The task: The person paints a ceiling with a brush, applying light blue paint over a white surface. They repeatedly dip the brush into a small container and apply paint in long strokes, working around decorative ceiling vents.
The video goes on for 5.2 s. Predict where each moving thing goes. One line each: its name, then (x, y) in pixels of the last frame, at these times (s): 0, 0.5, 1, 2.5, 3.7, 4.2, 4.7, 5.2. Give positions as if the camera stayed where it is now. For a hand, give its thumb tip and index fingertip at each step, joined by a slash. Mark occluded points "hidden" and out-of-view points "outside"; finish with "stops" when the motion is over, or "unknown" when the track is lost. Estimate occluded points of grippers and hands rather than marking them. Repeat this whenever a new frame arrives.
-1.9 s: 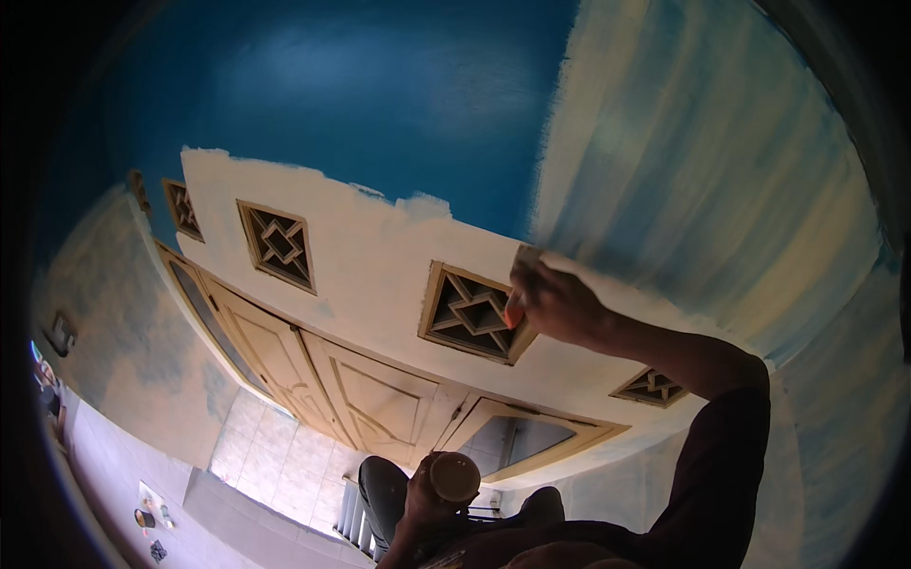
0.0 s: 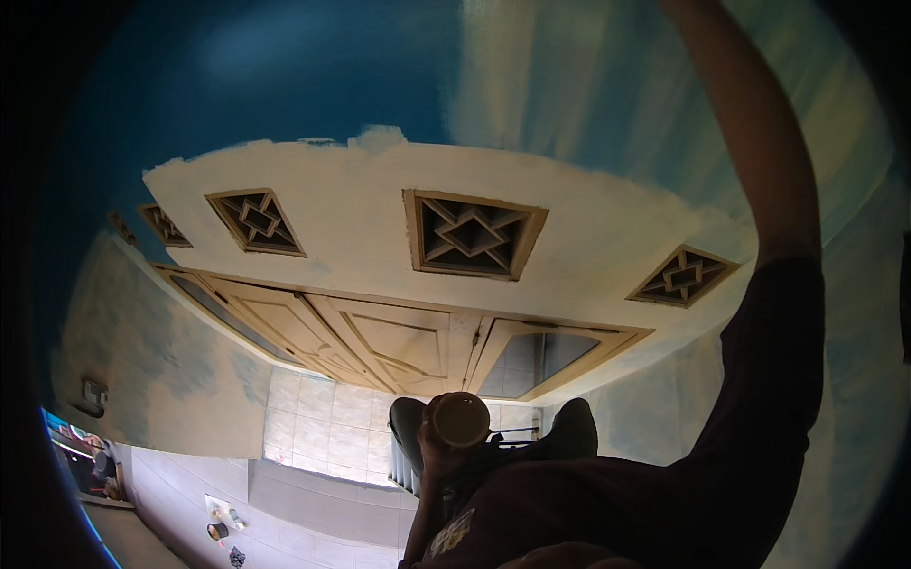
paintbrush with orange-tipped handle: hidden (512, 126) hidden (561, 298) (549, 294) (521, 408) (550, 402) (562, 399)
small round paint cup: (460, 420) (447, 432) (463, 417) (491, 429) (492, 414) (495, 414) (500, 403) (510, 393)
left hand: (485, 432)/(452, 401) (473, 443)/(437, 412) (489, 430)/(453, 398) (513, 439)/(495, 411) (517, 428)/(485, 389) (517, 424)/(498, 389) (526, 415)/(501, 378) (531, 410)/(505, 370)
right hand: outside (508, 126)/(500, 89) outside (565, 299)/(563, 291) (533, 295)/(536, 273) (524, 418)/(519, 401) (551, 414)/(548, 399) (561, 415)/(563, 401)

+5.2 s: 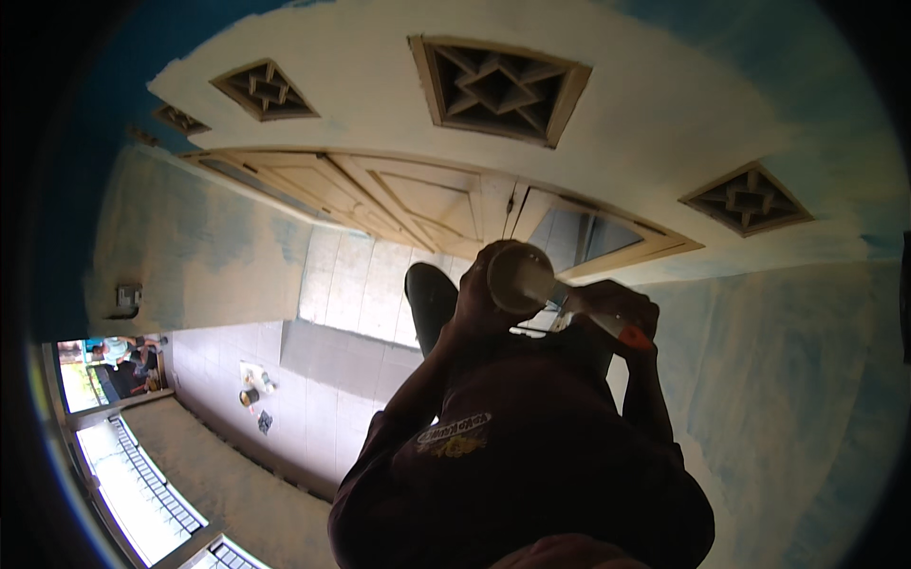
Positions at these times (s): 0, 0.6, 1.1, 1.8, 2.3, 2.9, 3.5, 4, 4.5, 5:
paintbrush with orange-tipped handle: (576, 303) (567, 317) (579, 299) (584, 305) (589, 310) (593, 314) (592, 317) (621, 273) (634, 188) hidden
small round paint cup: (520, 279) (532, 278) (535, 279) (541, 277) (546, 279) (549, 281) (545, 284) (537, 279) (515, 280) (499, 271)
left hand: (541, 304)/(519, 250) (554, 303)/(540, 253) (557, 305)/(543, 254) (560, 308)/(541, 250) (563, 310)/(543, 250) (567, 313)/(547, 252) (565, 314)/(548, 261) (561, 308)/(538, 253) (540, 300)/(516, 256) (529, 291)/(500, 250)
right hand: (571, 320)/(576, 306) (573, 321)/(563, 304) (582, 329)/(580, 309) (582, 325)/(584, 312) (587, 329)/(587, 310) (592, 330)/(593, 309) (590, 332)/(591, 320) (638, 283)/(631, 282) (662, 201)/(658, 184) unknown

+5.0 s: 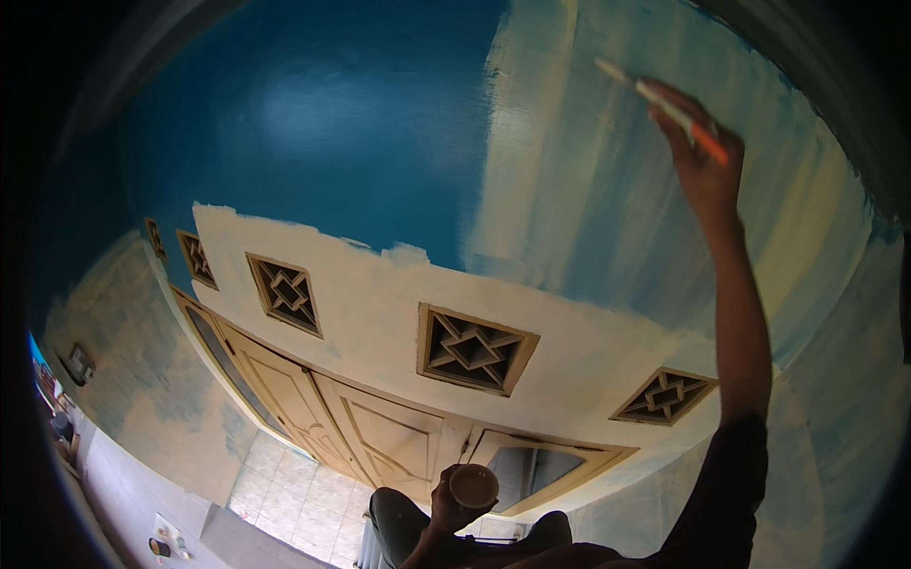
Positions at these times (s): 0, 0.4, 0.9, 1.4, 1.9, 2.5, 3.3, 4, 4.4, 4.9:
paintbrush with orange-tipped handle: (663, 105) outside outside (491, 270) (482, 286) (471, 304) (484, 162) (464, 259) (455, 307) (491, 298)
small round paint cup: (473, 486) (470, 485) (466, 489) (460, 493) (461, 487) (458, 493) (453, 494) (450, 495) (444, 501) (450, 493)
left hand: (498, 501)/(474, 471) (492, 498)/(469, 469) (487, 504)/(463, 473) (481, 505)/(456, 475) (483, 501)/(459, 472) (480, 507)/(452, 475) (475, 507)/(450, 479) (471, 507)/(447, 479) (466, 513)/(440, 485) (473, 507)/(447, 477)
right hand: (662, 113)/(662, 89) outside outside (499, 263)/(487, 249) outside (480, 305)/(472, 293) (493, 178)/(475, 155) outside (459, 306)/(456, 297) outside

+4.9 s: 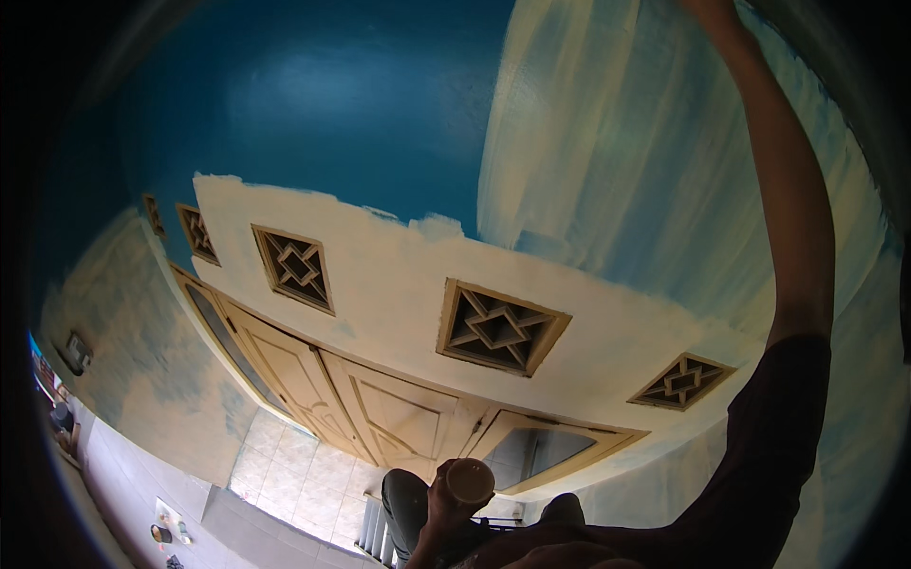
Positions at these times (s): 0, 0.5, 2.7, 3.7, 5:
paintbrush with orange-tipped handle: (519, 276) (561, 265) (685, 68) (596, 163) (686, 132)
right hand: outside (570, 275)/(559, 248) (690, 73)/(684, 49) (598, 174)/(594, 148) (678, 144)/(684, 117)

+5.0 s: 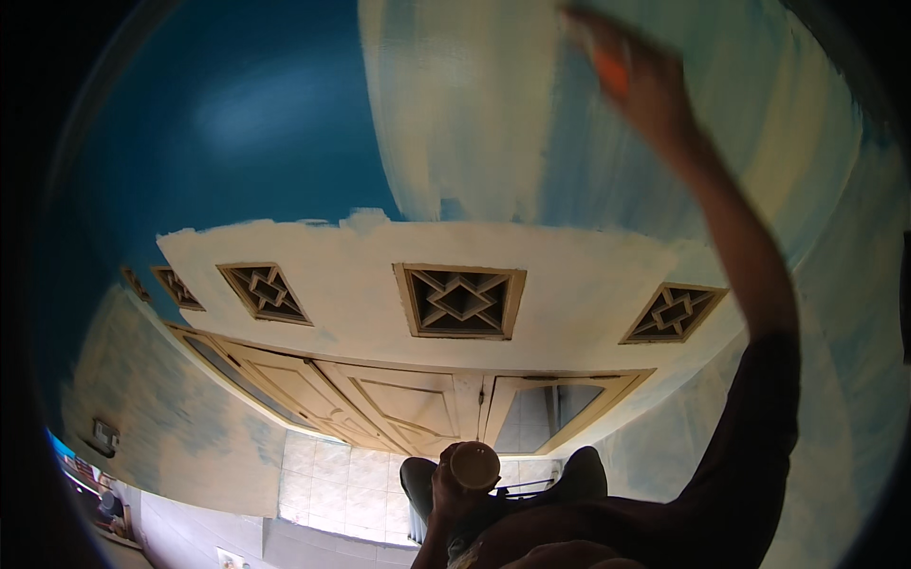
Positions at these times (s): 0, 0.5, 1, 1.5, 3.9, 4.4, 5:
paintbrush with orange-tipped handle: (592, 46) (561, 251) (599, 209) (641, 160) (619, 143) (544, 254) (537, 218)
small round paint cup: (474, 467) (486, 464) (490, 459) (484, 475) (480, 484) (491, 477) (503, 486)
left hand: (499, 475)/(469, 446) (509, 475)/(484, 448) (508, 470)/(482, 444) (504, 486)/(481, 456) (503, 495)/(478, 461) (511, 491)/(488, 458) (518, 499)/(498, 465)
right hand: (589, 62)/(583, 30) (559, 251)/(547, 224) (577, 3)/outside (630, 179)/(630, 141) (582, 152)/(579, 127) (540, 255)/(535, 230) (535, 218)/(526, 197)

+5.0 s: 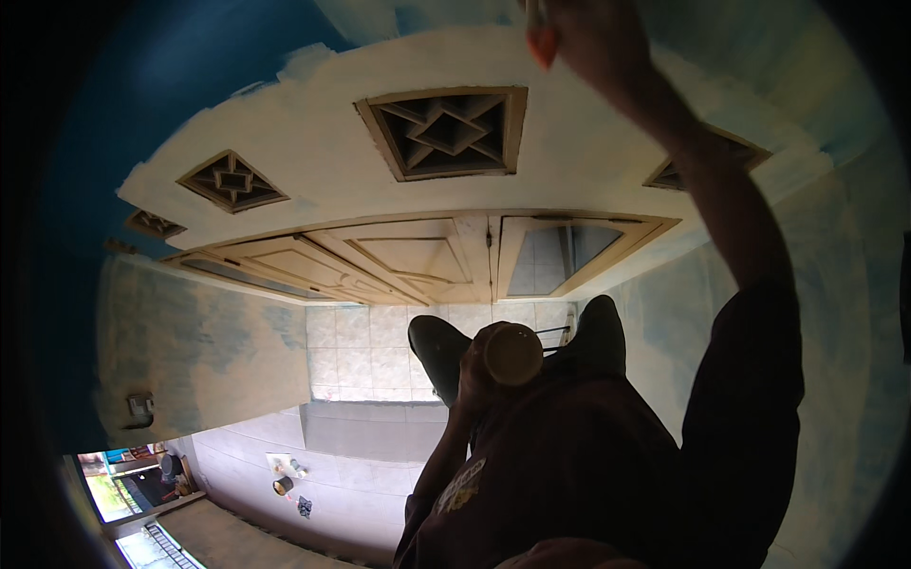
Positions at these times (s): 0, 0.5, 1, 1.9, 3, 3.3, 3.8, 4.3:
paintbrush with orange-tipped handle: (537, 20) (514, 2) (501, 117) outside hidden outside (490, 103) hidden
small round paint cup: (512, 354) (498, 355) (490, 360) (486, 347) (477, 351) (489, 336) (479, 352) (482, 343)
left hand: (531, 369)/(506, 329) (520, 367)/(497, 331) (512, 375)/(485, 338) (509, 360)/(483, 326) (502, 361)/(469, 329) (515, 349)/(480, 314) (502, 363)/(467, 330) (509, 354)/(476, 320)
right hand: (534, 20)/outside outside (498, 117)/(482, 83) outside unknown

